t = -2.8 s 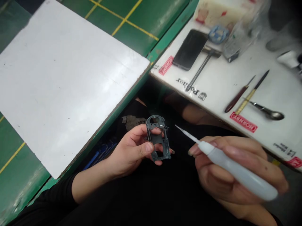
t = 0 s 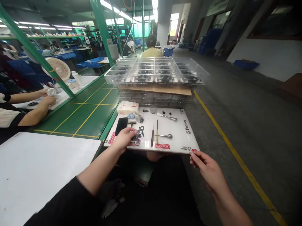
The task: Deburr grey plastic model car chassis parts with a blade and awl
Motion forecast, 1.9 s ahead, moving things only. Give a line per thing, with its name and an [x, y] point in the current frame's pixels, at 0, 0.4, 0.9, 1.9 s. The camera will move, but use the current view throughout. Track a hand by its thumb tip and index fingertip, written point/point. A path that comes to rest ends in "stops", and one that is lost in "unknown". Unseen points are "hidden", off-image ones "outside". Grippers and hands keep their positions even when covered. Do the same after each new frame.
grey model car chassis: [138, 133] [146, 122] [147, 123] [154, 115]
left hand: [139, 130]/[138, 132] [147, 120]/[144, 120] [147, 122]/[144, 122] [155, 118]/[150, 116]
right hand: [189, 153]/[188, 154] [190, 153]/[187, 155] [177, 134]/[175, 136] [175, 136]/[173, 137]

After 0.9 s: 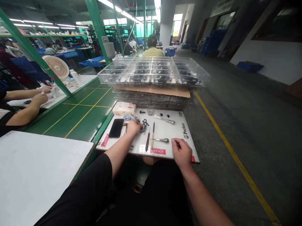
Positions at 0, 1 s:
grey model car chassis: [143, 126] [152, 117]
left hand: [144, 125]/[140, 124] [152, 120]/[148, 118]

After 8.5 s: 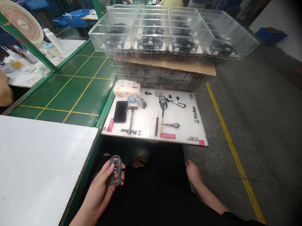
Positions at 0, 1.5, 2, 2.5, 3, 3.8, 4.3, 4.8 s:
grey model car chassis: [116, 170] [102, 192] [100, 190] [102, 185] [96, 190] [96, 196] [96, 194] [97, 191]
red-handled flat blade tool: [157, 124] [153, 124] [119, 172] [150, 186] [141, 182] [107, 190] [105, 190] [105, 187]
left hand: [116, 163]/[119, 160] [101, 192]/[103, 188] [96, 187]/[104, 183] [100, 184]/[106, 181] [93, 191]/[103, 182] [92, 200]/[100, 185] [93, 199]/[103, 175] [95, 192]/[99, 187]
right hand: [178, 157]/[181, 155] [153, 126]/[154, 123] [127, 178]/[129, 168] [147, 183]/[158, 187] [142, 181]/[154, 185] [123, 190]/[113, 187] [121, 190]/[111, 189] [121, 187]/[110, 185]

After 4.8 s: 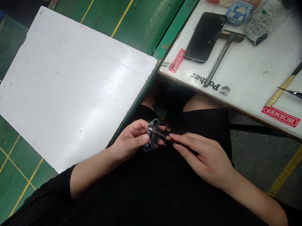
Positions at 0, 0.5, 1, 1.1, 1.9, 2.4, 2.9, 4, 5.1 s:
grey model car chassis: [152, 136] [152, 137] [154, 135] [154, 136] [154, 137] [154, 142] [156, 146] [155, 142] [151, 136]
red-handled flat blade tool: [168, 138] [168, 138] [168, 139] [169, 139] [169, 138] [171, 143] [174, 148] [172, 146] [167, 144]
left hand: [151, 137]/[154, 132] [151, 135]/[155, 135] [153, 138]/[161, 121] [154, 139]/[160, 121] [151, 135]/[165, 130] [150, 142]/[167, 135] [153, 150]/[169, 140] [155, 148]/[164, 130] [152, 144]/[156, 121]
right hand: [178, 145]/[167, 137] [177, 144]/[167, 138] [177, 144]/[167, 138] [177, 144]/[167, 138] [176, 144]/[166, 137] [182, 150]/[168, 141] [187, 155]/[170, 146] [183, 153]/[173, 146] [176, 150]/[166, 142]

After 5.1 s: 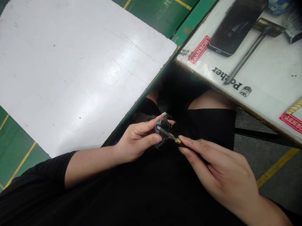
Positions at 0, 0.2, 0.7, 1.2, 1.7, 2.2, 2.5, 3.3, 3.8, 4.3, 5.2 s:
grey model car chassis: [162, 131] [161, 130] [159, 132] [165, 145] [164, 135] [159, 127] [155, 124] [153, 123] [154, 125] [154, 127] [155, 129]
red-handled flat blade tool: [177, 141] [177, 140] [174, 139] [185, 144] [180, 142] [173, 137] [177, 130] [167, 132] [168, 134] [168, 135] [169, 141]
left hand: [162, 140]/[170, 115] [160, 140]/[168, 114] [157, 140]/[164, 113] [163, 148]/[180, 137] [161, 142]/[171, 121] [156, 135]/[162, 110] [155, 133]/[157, 106] [158, 136]/[154, 112] [157, 138]/[154, 114] [158, 142]/[153, 114] [159, 143]/[156, 124]
right hand: [186, 148]/[178, 139] [186, 146]/[176, 138] [181, 146]/[173, 139] [195, 149]/[183, 143] [188, 148]/[179, 142] [180, 146]/[172, 137] [186, 140]/[177, 129] [176, 145]/[166, 134] [177, 147]/[164, 136] [179, 148]/[166, 138] [181, 153]/[166, 143]

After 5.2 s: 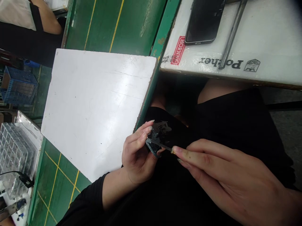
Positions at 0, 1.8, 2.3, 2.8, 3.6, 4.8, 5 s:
grey model car chassis: [155, 142] [151, 151] [152, 153] [152, 154] stops
left hand: [166, 153]/[150, 138] [162, 161]/[145, 137] [163, 164]/[147, 137] [163, 164]/[146, 139] [163, 165]/[149, 140] [164, 165]/[148, 140] [162, 163]/[148, 140]

